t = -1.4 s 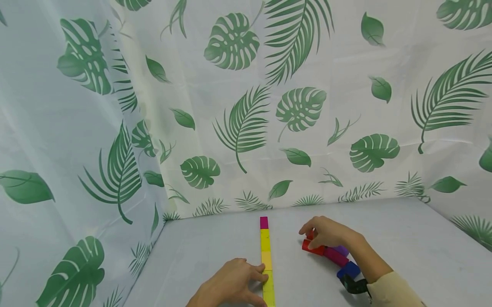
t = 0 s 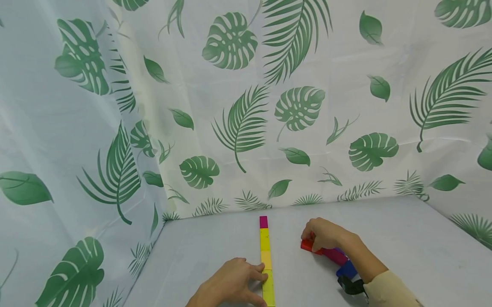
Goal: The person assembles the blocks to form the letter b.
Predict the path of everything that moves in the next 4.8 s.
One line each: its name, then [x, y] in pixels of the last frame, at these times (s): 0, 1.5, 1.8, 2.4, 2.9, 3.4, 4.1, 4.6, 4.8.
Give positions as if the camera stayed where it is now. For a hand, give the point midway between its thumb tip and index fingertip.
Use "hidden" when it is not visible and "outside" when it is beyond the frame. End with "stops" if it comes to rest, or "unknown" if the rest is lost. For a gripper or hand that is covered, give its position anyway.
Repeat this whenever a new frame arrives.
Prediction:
red rectangular block: [311, 246] [298, 244] [294, 243] [292, 243] [289, 244] [283, 248] stops
right hand: [315, 245] [304, 242] [301, 243] [299, 244] [295, 245] [291, 248] stops

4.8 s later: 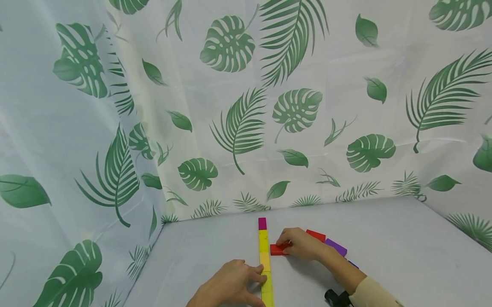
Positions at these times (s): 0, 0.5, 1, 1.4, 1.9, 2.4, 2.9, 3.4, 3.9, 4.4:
right hand: [286, 250] [286, 250] [285, 250] [285, 250] [286, 250] [285, 248] [293, 236] [311, 227] [313, 229] [315, 232]

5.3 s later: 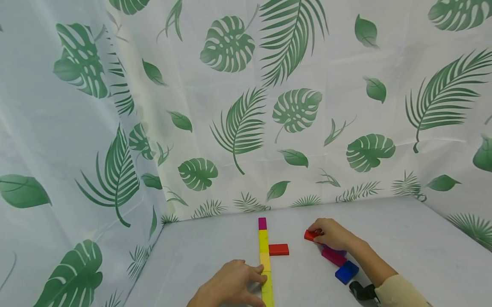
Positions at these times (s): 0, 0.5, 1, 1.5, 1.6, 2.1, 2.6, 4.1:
red rectangular block: [313, 236] [308, 239] [306, 242] [304, 244] [304, 244] [302, 246] [301, 248] [300, 251]
right hand: [318, 236] [313, 240] [310, 242] [308, 244] [308, 245] [308, 245] [306, 247] [304, 250]

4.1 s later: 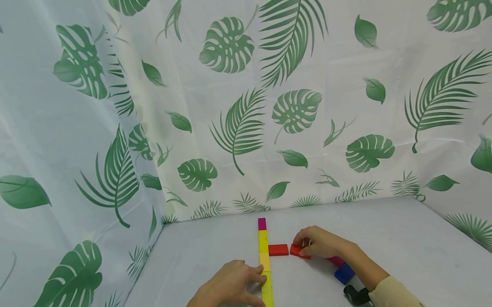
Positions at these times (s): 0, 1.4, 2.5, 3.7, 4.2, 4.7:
right hand: [304, 250] [303, 252] [302, 252] [321, 240] [329, 248] [332, 252]

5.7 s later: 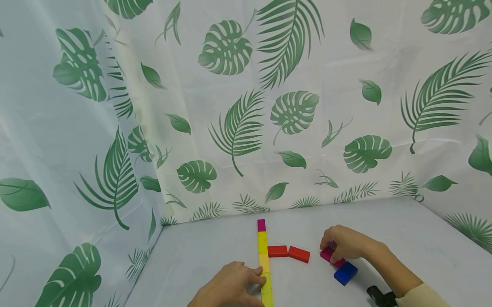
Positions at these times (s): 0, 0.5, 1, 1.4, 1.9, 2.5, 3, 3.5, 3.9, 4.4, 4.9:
magenta rectangular block: [332, 258] [331, 257] [329, 257] [326, 258] [324, 259] [322, 261] [322, 262] [321, 264] stops
right hand: [332, 255] [332, 253] [330, 254] [329, 256] [329, 259] [328, 260] [329, 261] [329, 263] stops

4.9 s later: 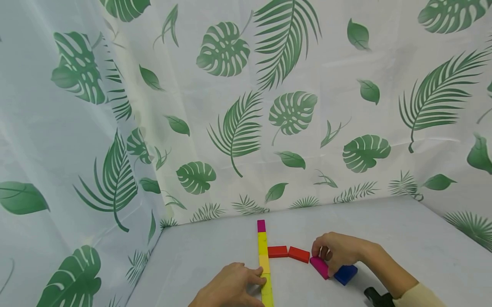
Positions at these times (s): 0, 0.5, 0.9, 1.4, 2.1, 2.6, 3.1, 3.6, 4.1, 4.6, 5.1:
right hand: [328, 265] [327, 266] [327, 267] [327, 267] [326, 268] [326, 268] [325, 269] [325, 264] [335, 261] [345, 265] [348, 273]

